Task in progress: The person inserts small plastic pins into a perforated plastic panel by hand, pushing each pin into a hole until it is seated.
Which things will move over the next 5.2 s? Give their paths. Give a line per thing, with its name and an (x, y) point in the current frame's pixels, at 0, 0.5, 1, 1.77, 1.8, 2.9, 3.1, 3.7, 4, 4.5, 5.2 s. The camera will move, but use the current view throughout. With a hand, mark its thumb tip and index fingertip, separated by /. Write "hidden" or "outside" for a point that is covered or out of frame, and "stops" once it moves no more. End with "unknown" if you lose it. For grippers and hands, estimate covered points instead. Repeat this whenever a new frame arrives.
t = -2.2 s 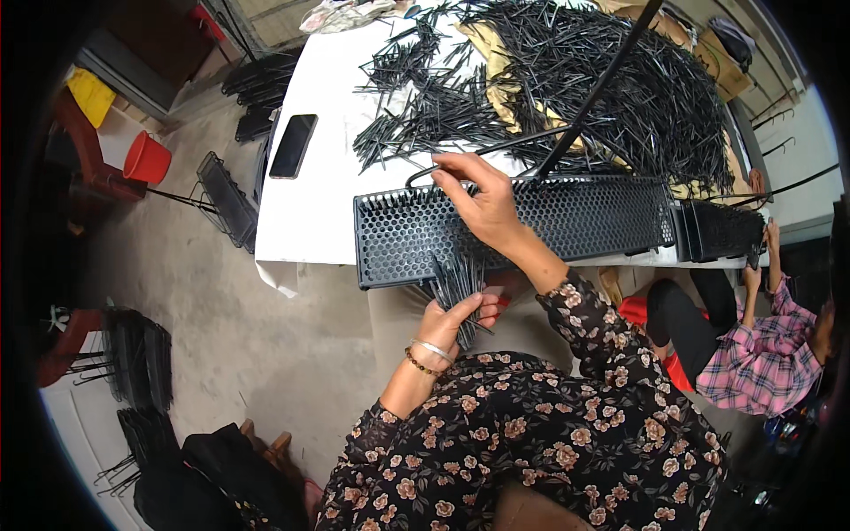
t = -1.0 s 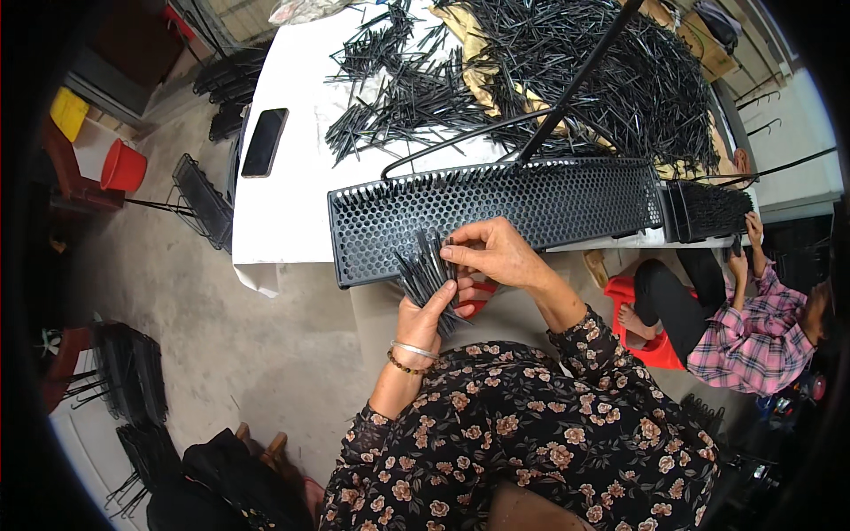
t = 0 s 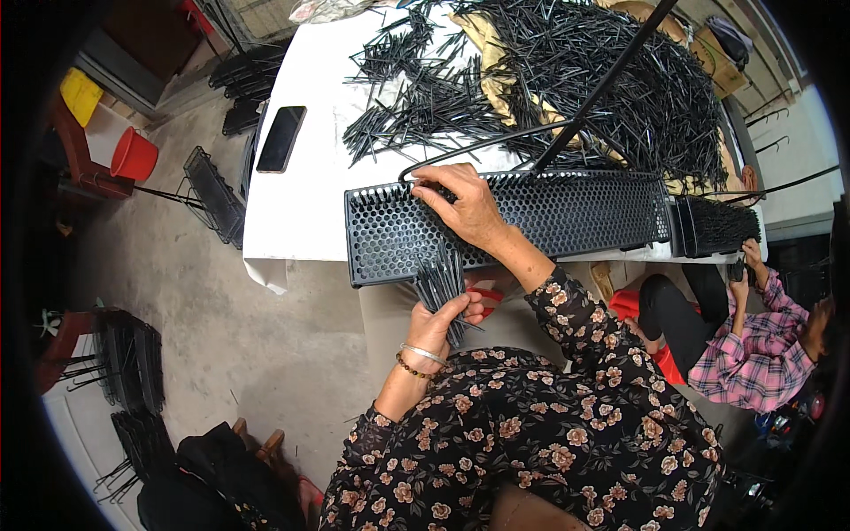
right hand: (418, 194)/(418, 180) (445, 203)/(443, 188) (460, 246)/(459, 247) (445, 175)/(446, 160) (444, 174)/(445, 159) (466, 246)/(471, 249) (474, 185)/(470, 182) (447, 186)/(451, 173) (443, 196)/(444, 184) (454, 181)/(452, 172) (447, 195)/(445, 180)

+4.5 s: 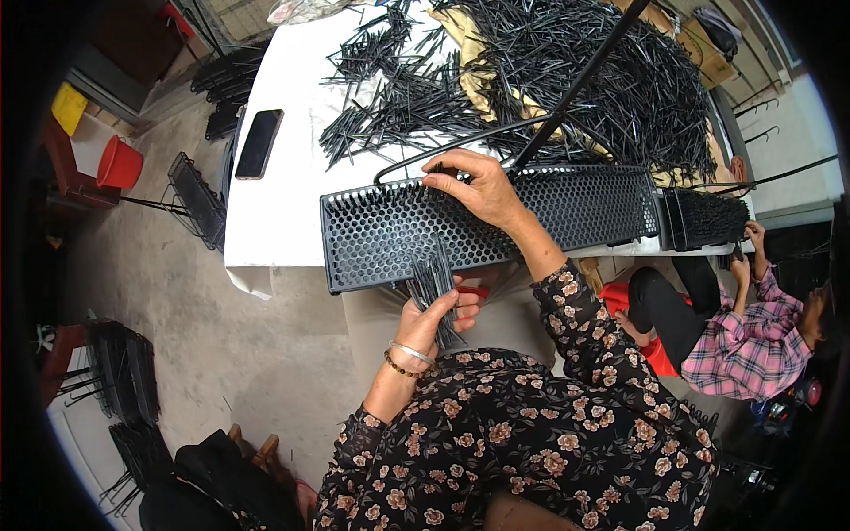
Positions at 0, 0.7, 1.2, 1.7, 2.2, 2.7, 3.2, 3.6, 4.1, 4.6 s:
right hand: (430, 181)/(428, 172) (424, 196)/(421, 180) (432, 194)/(430, 182) (450, 240)/(448, 230) (468, 239)/(465, 223) (465, 237)/(463, 226) (464, 247)/(459, 239) (464, 171)/(459, 157) (455, 178)/(448, 166) (447, 191)/(442, 176)

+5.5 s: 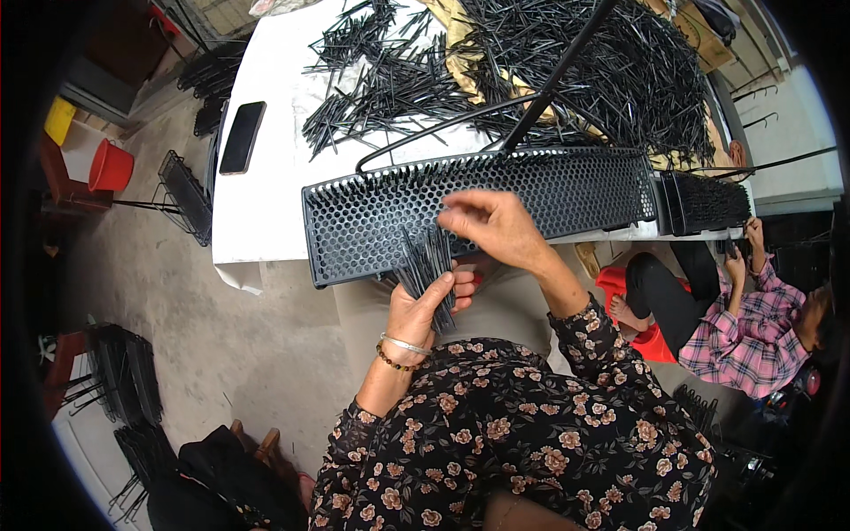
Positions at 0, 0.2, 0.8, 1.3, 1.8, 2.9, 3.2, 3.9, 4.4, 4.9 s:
bundle of black plastic pins: (428, 268) (431, 270) (426, 275) (433, 273) (440, 268) (443, 273) (443, 271) (435, 267) (446, 271) (447, 263)
left hand: (449, 273)/(456, 265) (453, 274)/(463, 265) (447, 274)/(454, 267) (456, 276)/(461, 271) (462, 274)/(467, 270) (464, 279)/(471, 275) (462, 278)/(472, 273) (457, 273)/(465, 271) (471, 282)/(475, 277) (467, 271)/(472, 264)
right hand: (449, 214)/(449, 205) (448, 234)/(445, 234) (472, 216)/(465, 211) (453, 161)/(454, 151) (459, 227)/(454, 219) (466, 179)/(471, 162) (472, 229)/(466, 216) (489, 256)/(483, 253) (476, 237)/(471, 233) (480, 146)/(478, 131)

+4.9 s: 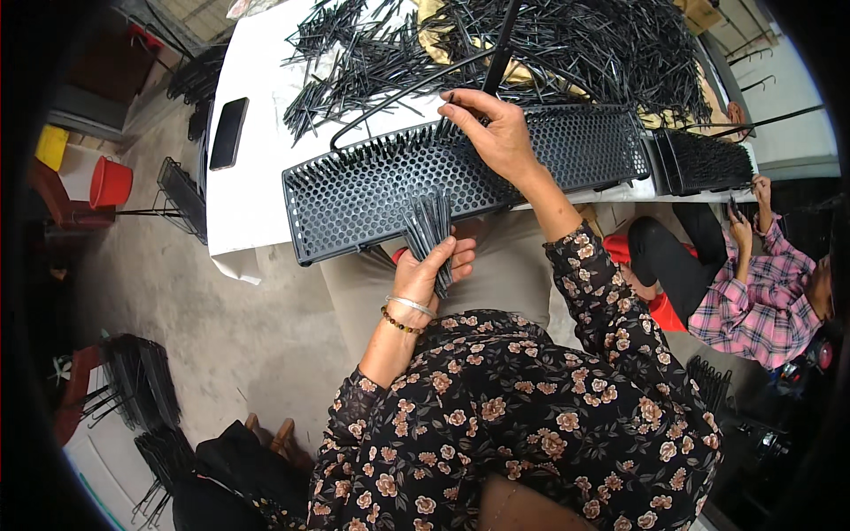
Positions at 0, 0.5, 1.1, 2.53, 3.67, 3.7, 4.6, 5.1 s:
bundle of black plastic pins: (430, 231) (428, 232) (430, 233) (427, 234) (427, 233) (427, 233) (381, 244) (348, 265)
left hand: (450, 238)/(457, 231) (447, 238)/(456, 231) (448, 239)/(456, 231) (443, 236)/(455, 234) (445, 238)/(453, 232) (446, 238)/(453, 232) (401, 245)/(411, 235) (361, 264)/(372, 255)
right hand: (450, 109)/(448, 96) (445, 127)/(442, 113) (440, 136)/(437, 117) (469, 109)/(463, 102) (461, 128)/(458, 118) (462, 127)/(459, 117) (399, 204)/(399, 202) (288, 162)/(289, 151)

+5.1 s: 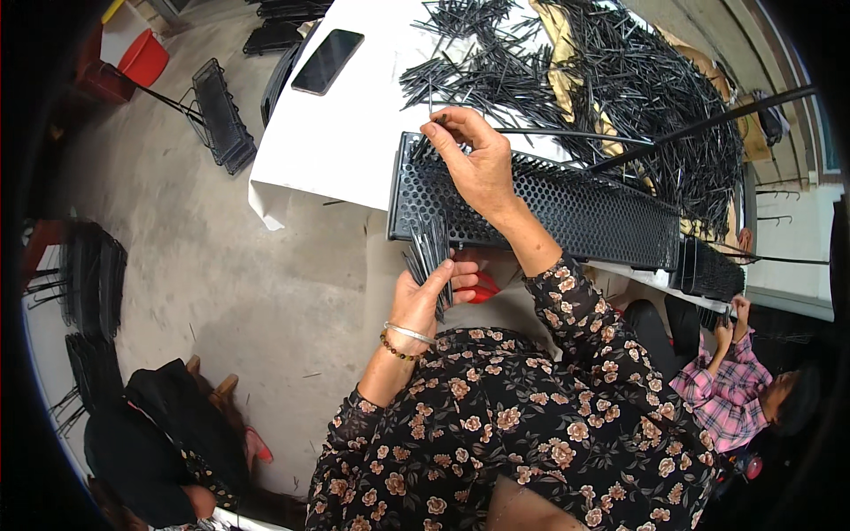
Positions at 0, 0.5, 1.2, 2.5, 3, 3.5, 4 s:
right hand: (433, 129)/(437, 119) (423, 144)/(429, 131) (419, 155)/(420, 144) (424, 154)/(425, 148) (423, 155)/(418, 147) (420, 156)/(419, 148) (454, 133)/(450, 126)

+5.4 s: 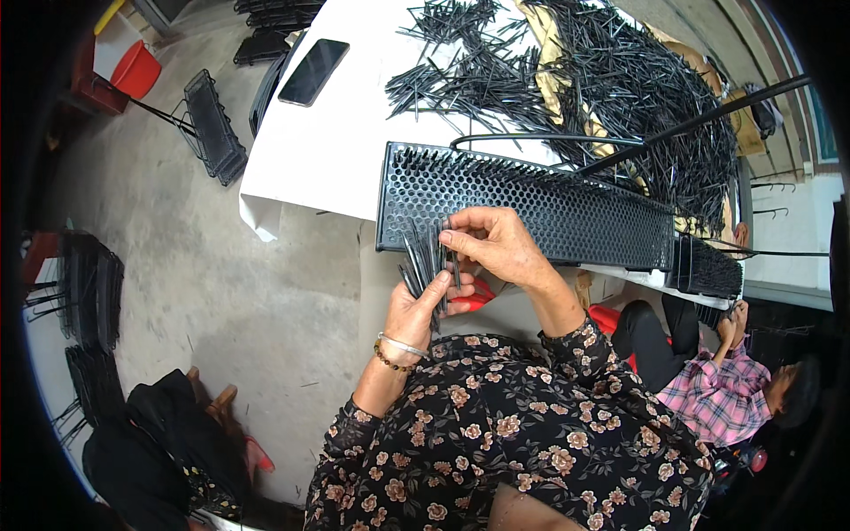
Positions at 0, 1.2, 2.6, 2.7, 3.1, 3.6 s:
bundle of black plastic pins: (425, 263) (421, 262) (420, 264) (421, 264) (441, 255) (448, 271)
left hand: (445, 270)/(455, 266) (439, 269)/(447, 265) (441, 270)/(449, 264) (442, 269)/(450, 263) (460, 266)/(469, 261) (467, 274)/(473, 270)
right hand: (445, 236)/(446, 232) (439, 157)/(442, 146) (456, 173)/(454, 163) (452, 200)/(449, 192) (484, 201)/(475, 200) (479, 148)/(475, 140)

